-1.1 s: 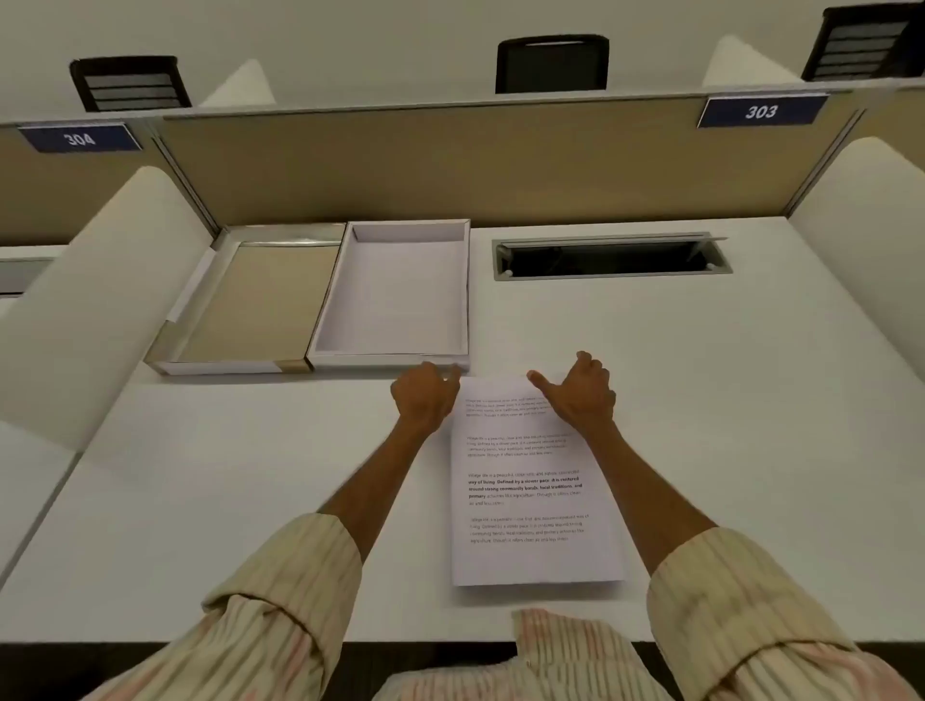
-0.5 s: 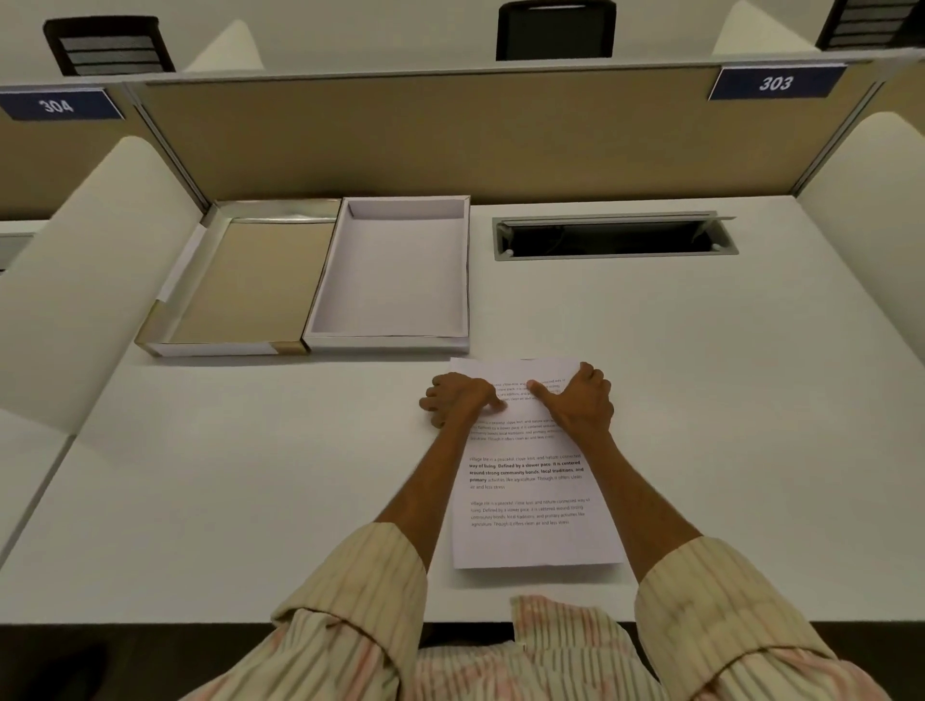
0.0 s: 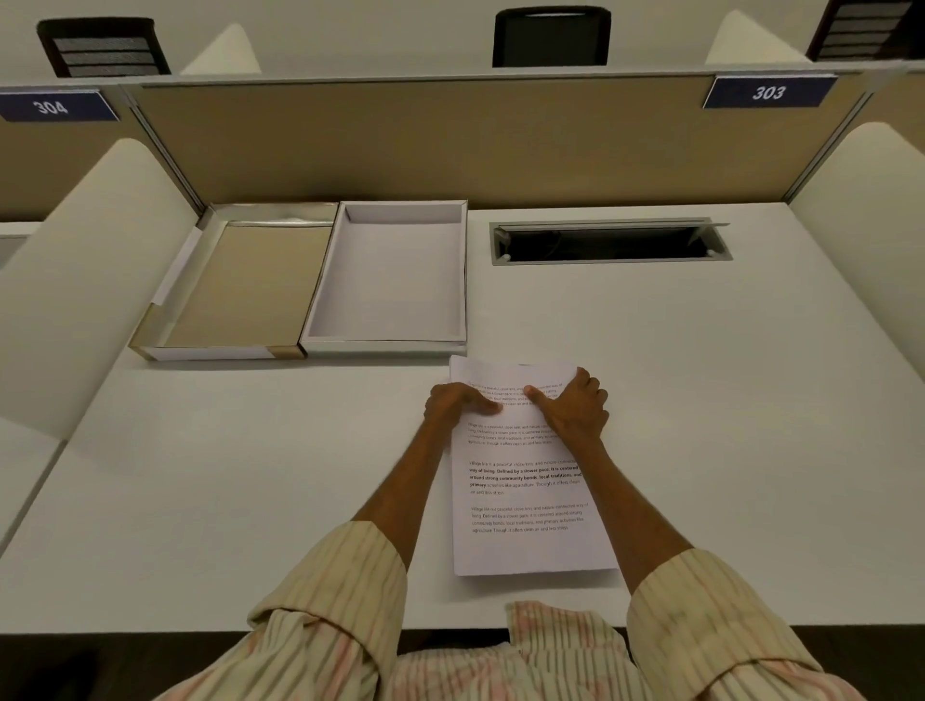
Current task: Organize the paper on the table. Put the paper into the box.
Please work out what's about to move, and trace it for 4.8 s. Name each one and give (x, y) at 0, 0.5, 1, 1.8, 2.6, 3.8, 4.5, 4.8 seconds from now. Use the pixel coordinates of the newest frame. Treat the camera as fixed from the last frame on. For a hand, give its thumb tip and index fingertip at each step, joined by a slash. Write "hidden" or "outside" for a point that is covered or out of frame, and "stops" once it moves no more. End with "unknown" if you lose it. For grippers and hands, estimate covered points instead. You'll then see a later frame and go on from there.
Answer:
stack of printed paper: (528, 463) (535, 461) (533, 350) (522, 354) (516, 347) (384, 254) stops
left hand: (504, 412)/(467, 405) (509, 400)/(474, 396) (497, 316)/(467, 287) (452, 282)/(445, 307) (495, 364)/(471, 345) (370, 276)/(356, 274) (357, 280)/(348, 282) (361, 283)/(344, 283)
right hand: (526, 388)/(581, 375) (531, 383)/(588, 375) (581, 302)/(590, 290) (607, 298)/(590, 310) (535, 363)/(552, 357) (420, 267)/(430, 271) (427, 284)/(443, 279) (426, 284)/(442, 281)

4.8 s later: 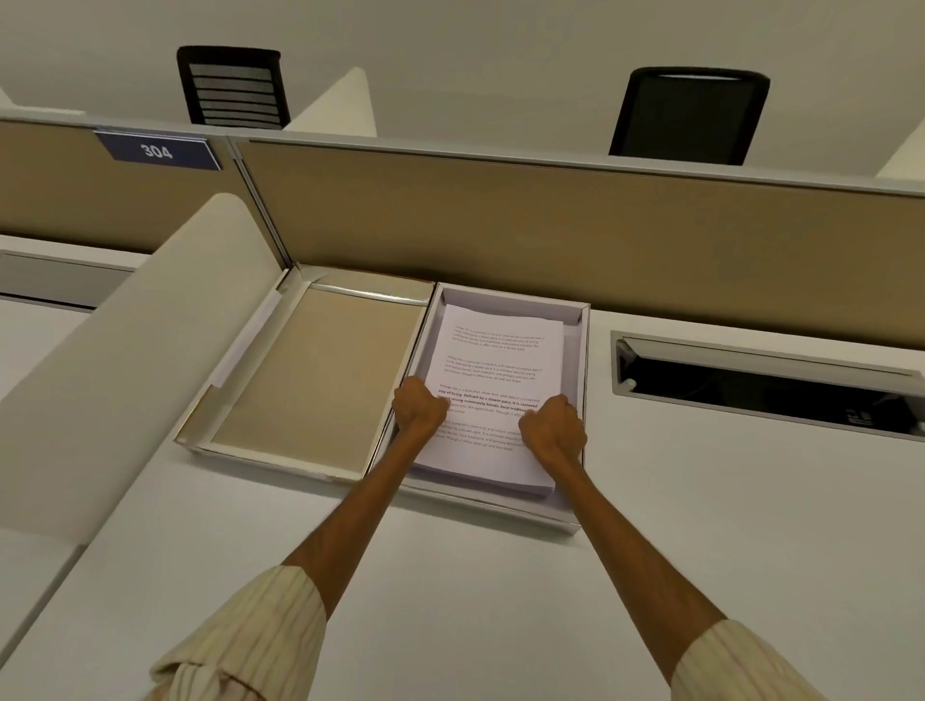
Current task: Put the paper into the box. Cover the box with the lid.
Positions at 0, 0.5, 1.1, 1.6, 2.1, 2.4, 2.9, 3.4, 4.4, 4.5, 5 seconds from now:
stack of printed paper: (491, 393) (486, 409) (453, 448) (453, 448) (453, 448) (453, 448) (453, 448) (453, 448) hidden hidden hidden
gold box lid: (318, 369) (318, 369) (318, 369) (318, 367) (311, 351) (345, 319) (437, 332) (479, 359) (493, 395) stops
left hand: (450, 401)/(428, 394) (429, 391)/(414, 384) (281, 448)/(225, 457) (274, 463)/(263, 474) (283, 446)/(236, 435) (334, 445)/(280, 409) (352, 419)/(339, 414) (390, 435)/(372, 447) (412, 466)/(374, 486) (413, 468)/(372, 486) (422, 468)/(383, 466)
right hand: (531, 416)/(549, 412) (522, 412)/(555, 387) (352, 438)/(376, 409) (334, 481)/(328, 474) (306, 459)/(322, 443) (285, 321)/(316, 323) (412, 336)/(461, 322) (544, 376)/(562, 379) (569, 428)/(579, 457) (570, 434)/(579, 464) (573, 437)/(584, 466)

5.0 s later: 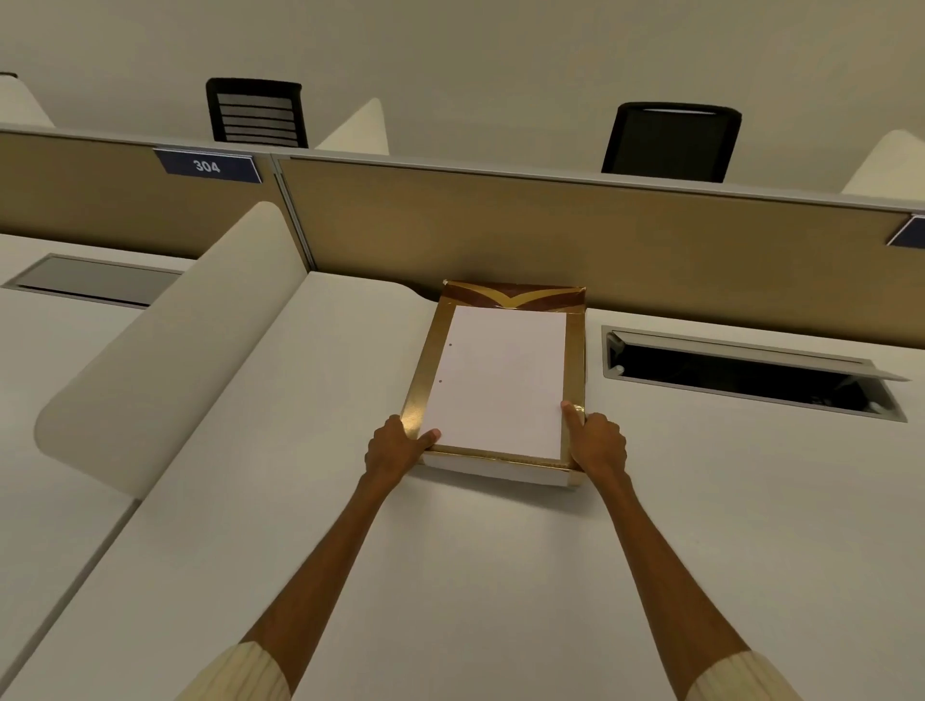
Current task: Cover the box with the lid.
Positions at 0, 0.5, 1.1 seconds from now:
left hand: (439, 431)/(403, 433) (441, 438)/(407, 412) (436, 345)/(431, 362)
right hand: (569, 404)/(579, 433) (575, 421)/(581, 442) (580, 356)/(584, 367)

